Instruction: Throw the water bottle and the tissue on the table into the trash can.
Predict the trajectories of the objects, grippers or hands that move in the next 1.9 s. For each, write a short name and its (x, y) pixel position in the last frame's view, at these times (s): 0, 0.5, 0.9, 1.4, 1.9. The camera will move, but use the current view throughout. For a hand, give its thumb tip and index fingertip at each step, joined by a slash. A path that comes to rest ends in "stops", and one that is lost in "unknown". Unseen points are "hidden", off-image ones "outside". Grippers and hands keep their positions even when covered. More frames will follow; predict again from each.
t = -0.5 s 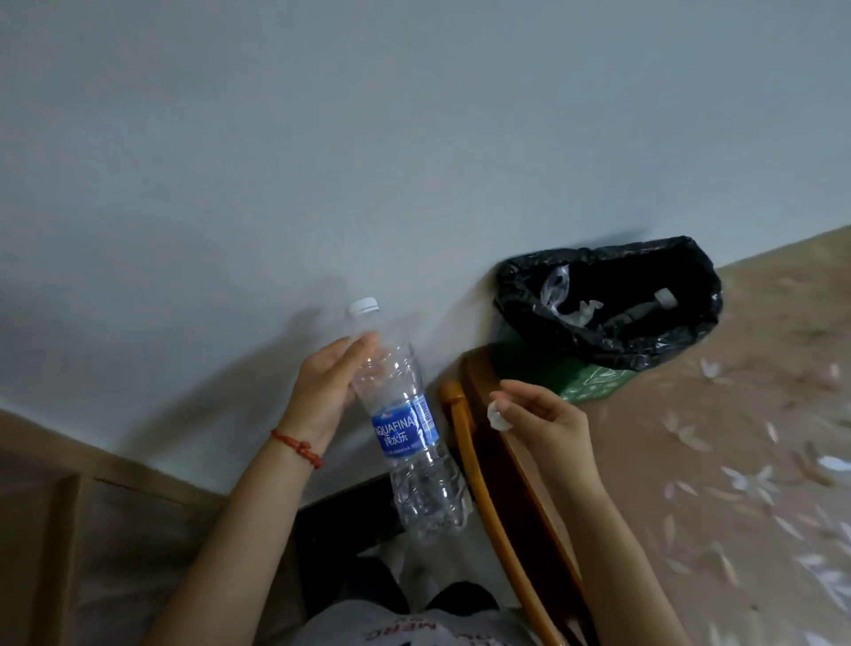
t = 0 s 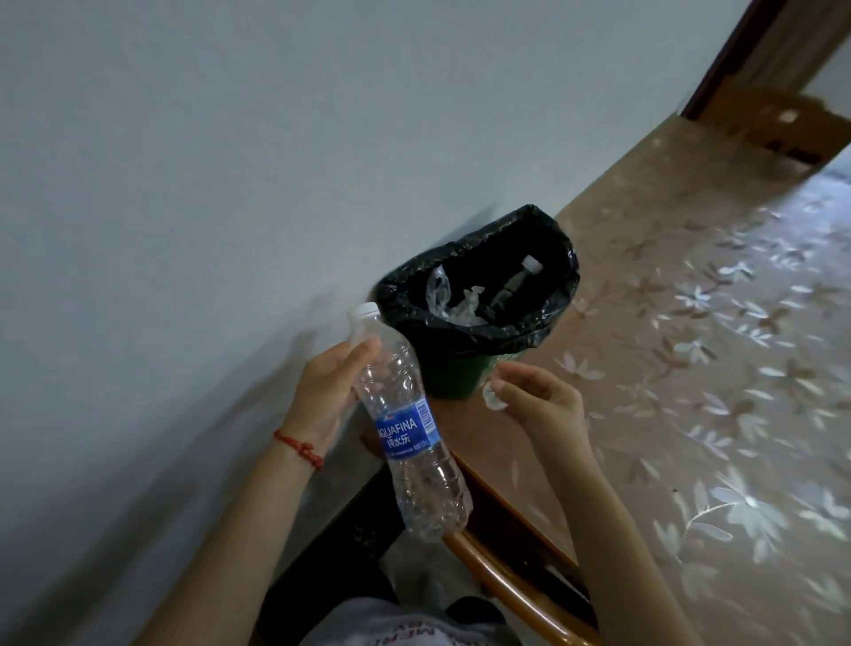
clear Aquafina water bottle with blue label: (406, 426) (417, 416) (429, 408) (451, 345) (463, 264)
small crumpled white tissue: (493, 396) (504, 290) hidden hidden hidden
left hand: (380, 341)/(388, 344) (391, 329)/(400, 335) (408, 323)/(412, 326) (400, 263)/(405, 266) (433, 246)/(385, 236)
right hand: (490, 384)/(493, 366) (501, 275)/(504, 265) (525, 313)/(532, 294) (525, 446)/(533, 416) (528, 439)/(535, 411)

